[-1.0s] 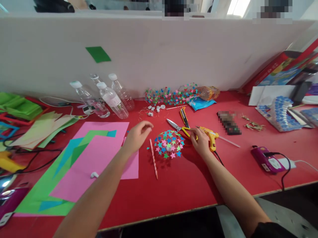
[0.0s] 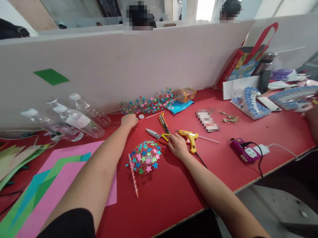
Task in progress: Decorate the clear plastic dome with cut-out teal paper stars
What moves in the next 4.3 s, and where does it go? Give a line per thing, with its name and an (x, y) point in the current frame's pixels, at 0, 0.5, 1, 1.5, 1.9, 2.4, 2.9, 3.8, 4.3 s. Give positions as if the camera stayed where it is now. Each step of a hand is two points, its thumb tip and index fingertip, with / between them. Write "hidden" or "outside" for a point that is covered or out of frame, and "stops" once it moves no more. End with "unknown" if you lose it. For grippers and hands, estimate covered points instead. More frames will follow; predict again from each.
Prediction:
left hand: (138, 120)/(136, 119) (130, 112)/(128, 109) (90, 84)/(85, 81) (77, 95)/(78, 88) (110, 132)/(109, 128) (111, 130)/(110, 125) (112, 133)/(115, 130) (106, 135)/(107, 130) (102, 140)/(103, 135)
right hand: (169, 140)/(166, 140) (170, 140)/(166, 140) (171, 139)/(167, 139) (170, 139)/(167, 139) (171, 137)/(169, 137) (170, 139)/(168, 138) (171, 140)/(169, 140) (171, 137)/(169, 137) (132, 128)/(127, 125)

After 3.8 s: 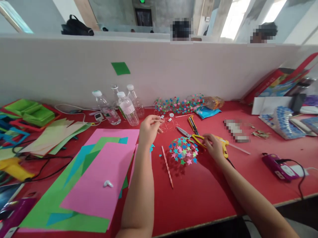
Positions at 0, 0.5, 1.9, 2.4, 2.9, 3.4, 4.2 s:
wire string light with white battery box: hidden hidden (169, 123) (167, 121) (170, 118) (173, 116) (156, 120)
left hand: (160, 123)/(160, 119) (165, 126)/(167, 121) (169, 110)/(170, 111) (158, 109)/(146, 93) (173, 110)/(166, 90) (172, 109)/(174, 113) (139, 102)/(149, 101)
right hand: (206, 138)/(202, 137) (178, 122)/(173, 118) (184, 109)/(180, 107) (189, 110)/(186, 112) (172, 120)/(169, 117) (178, 114)/(175, 108) (184, 109)/(180, 106)

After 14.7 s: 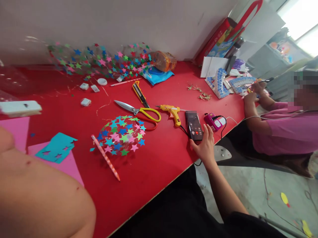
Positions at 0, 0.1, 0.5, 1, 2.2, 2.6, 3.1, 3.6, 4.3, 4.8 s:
clear plastic dome with paper stars: (122, 136) (122, 136) (122, 136) (122, 136) (122, 130) (127, 126) (68, 119) outside (167, 42) (171, 47)
wire string light with white battery box: hidden hidden (67, 86) (114, 196) (130, 191) (130, 187) (125, 188) (122, 192) (128, 199) (133, 183)
right hand: (191, 139)/(204, 124) (195, 138)/(206, 124) (172, 137)/(170, 125) (152, 139)/(145, 144) (185, 97)/(181, 99) (172, 105)/(170, 107) (177, 113)/(173, 112) (112, 120)/(113, 127) (192, 61)/(169, 83) (192, 64)/(179, 83)

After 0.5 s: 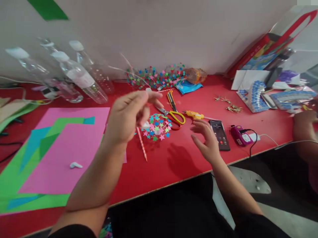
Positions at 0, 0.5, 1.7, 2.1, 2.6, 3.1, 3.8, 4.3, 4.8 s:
clear plastic dome with paper stars: (157, 127) (157, 127) (156, 128) (160, 125) (132, 112) (107, 109) (207, 60) (210, 62) (210, 62)
wire string light with white battery box: (148, 91) (150, 156) (154, 169) (155, 166) (152, 163) (151, 162) (159, 157) (162, 150) (164, 150)
left hand: (149, 94)/(161, 98) (153, 137)/(159, 125) (157, 138)/(151, 131) (158, 126)/(156, 126) (144, 120)/(142, 116) (129, 121)/(129, 115) (152, 109)/(152, 105) (119, 87)/(125, 86) (131, 103)/(127, 105)
right hand: (193, 135)/(192, 124) (177, 129)/(172, 131) (208, 105)/(205, 107) (196, 110)/(194, 112) (199, 117)/(196, 116) (155, 113)/(154, 118) (212, 78)/(195, 92) (214, 79)/(203, 92) (212, 80)/(204, 95)

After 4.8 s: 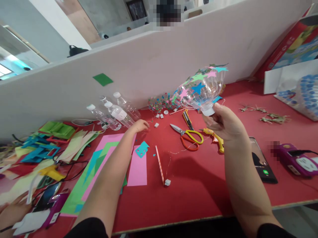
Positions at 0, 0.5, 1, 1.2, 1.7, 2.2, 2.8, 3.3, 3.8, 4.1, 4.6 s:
clear plastic dome with paper stars: (203, 89) (200, 89) (193, 92) (181, 94) (143, 120) (140, 122) (139, 125) (148, 126) (151, 129) (151, 129) (149, 131)
wire string light with white battery box: (167, 181) (169, 180) (168, 181) (169, 180) (170, 183) (171, 179) (174, 178) stops
left hand: (151, 126)/(149, 128) (153, 121)/(153, 120) (144, 118)/(148, 118) (150, 115)/(153, 113) (162, 136)/(169, 129) (161, 133)/(165, 123) (158, 131)/(164, 124) (169, 130)/(170, 124) (174, 134)/(173, 127) (174, 134)/(176, 130) (171, 134)/(177, 132)
right hand: (211, 103)/(210, 117) (210, 103)/(206, 115) (206, 104)/(205, 119) (195, 107)/(199, 122) (162, 124)/(172, 146) (160, 124)/(166, 137) (156, 128)/(163, 143) (164, 122)/(164, 137) unknown

